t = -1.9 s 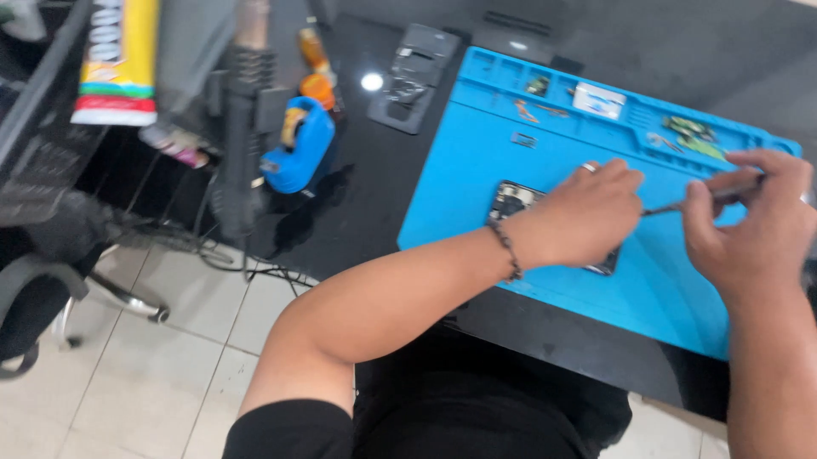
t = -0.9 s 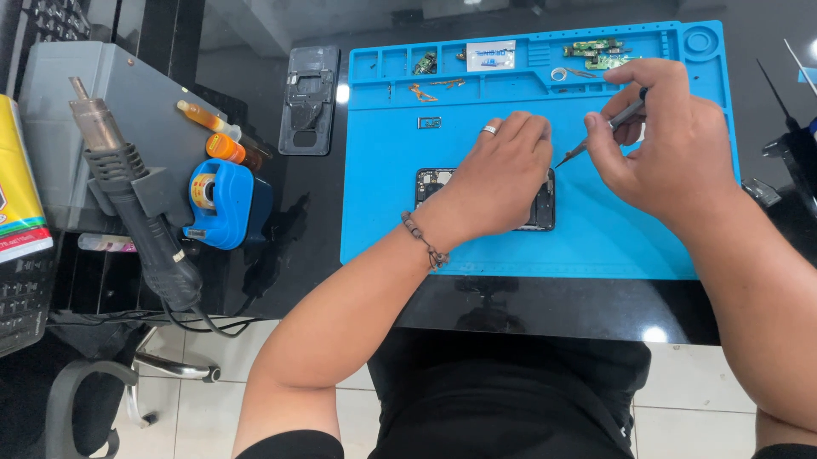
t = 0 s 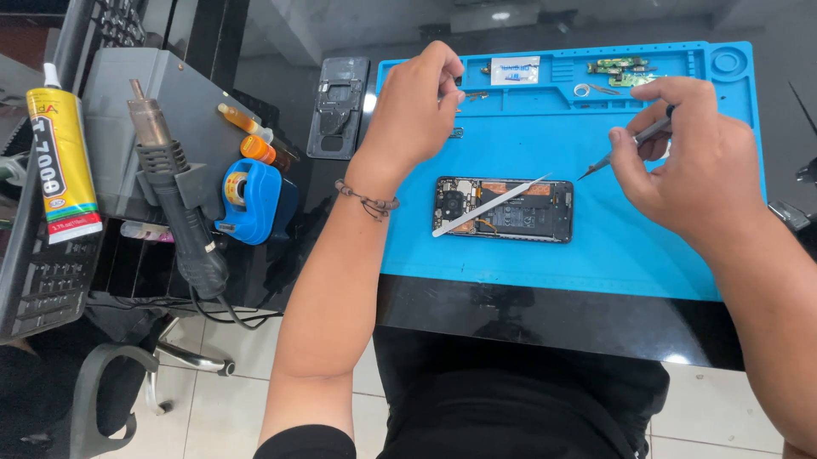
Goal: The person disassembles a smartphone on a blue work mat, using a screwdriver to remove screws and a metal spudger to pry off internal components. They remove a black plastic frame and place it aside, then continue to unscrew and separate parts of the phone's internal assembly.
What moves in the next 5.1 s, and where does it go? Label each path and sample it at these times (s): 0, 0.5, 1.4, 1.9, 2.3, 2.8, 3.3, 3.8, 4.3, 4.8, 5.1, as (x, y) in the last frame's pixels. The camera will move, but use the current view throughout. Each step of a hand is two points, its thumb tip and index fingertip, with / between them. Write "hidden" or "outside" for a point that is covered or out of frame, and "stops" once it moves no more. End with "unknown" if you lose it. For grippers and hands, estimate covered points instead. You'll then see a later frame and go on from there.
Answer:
dark grey precision screwdriver: (631, 142) (629, 142) (613, 165) (610, 169) (601, 181) (609, 171) (608, 169) (602, 174) stops
silver metal tweezers: (489, 205) (489, 205) (515, 197) (528, 185) (510, 179) (515, 184) (524, 193) (527, 199) stops
left hand: (454, 93)/(454, 81) (443, 108)/(448, 106) (526, 207)/(510, 195) (538, 189)/(524, 185) (529, 186)/(527, 178) (518, 187)/(516, 183) (526, 200)/(517, 192) (528, 205)/(527, 196) stops
right hand: (618, 134)/(647, 94) (615, 134)/(647, 95) (597, 163)/(612, 125) (597, 176)/(600, 136) (587, 188)/(600, 155) (581, 177)/(617, 146) (598, 183)/(608, 152) (594, 184)/(609, 156) (586, 182)/(603, 156) (584, 181)/(608, 157) (579, 184)/(602, 150)

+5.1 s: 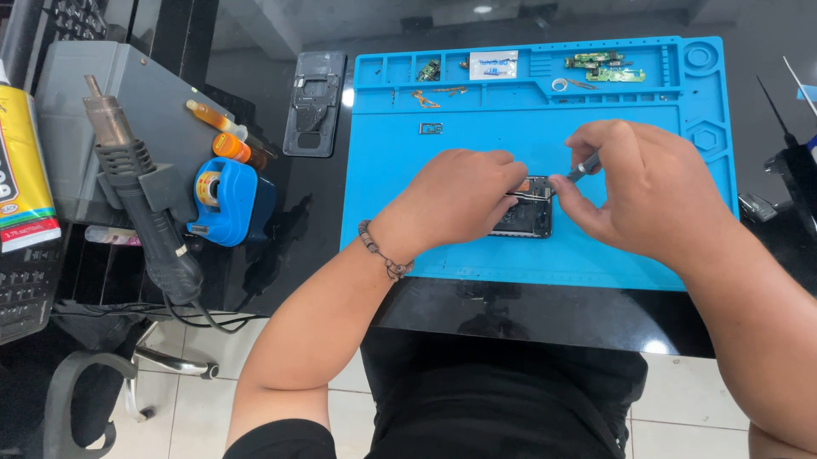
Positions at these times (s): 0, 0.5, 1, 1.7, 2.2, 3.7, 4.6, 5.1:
right hand: (560, 180)/(581, 145) (558, 172)/(585, 137) (556, 175)/(585, 142) (578, 182)/(575, 140) (571, 171)/(579, 138) (579, 189)/(574, 156) (555, 176)/(592, 149) (556, 176)/(593, 147)

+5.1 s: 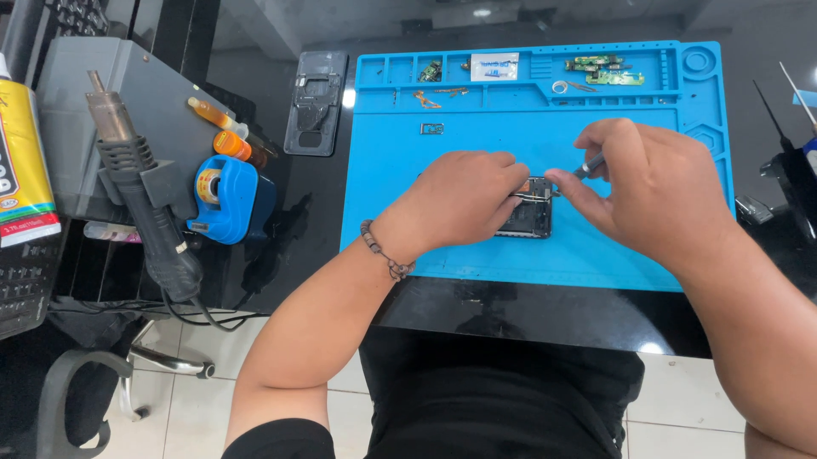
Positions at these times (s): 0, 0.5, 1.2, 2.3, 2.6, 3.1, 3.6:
right hand: (556, 176)/(593, 147) (554, 177)/(590, 153) (562, 173)/(593, 153) (556, 174)/(584, 146) (575, 184)/(571, 153) (568, 175)/(580, 148) (561, 174)/(595, 146)

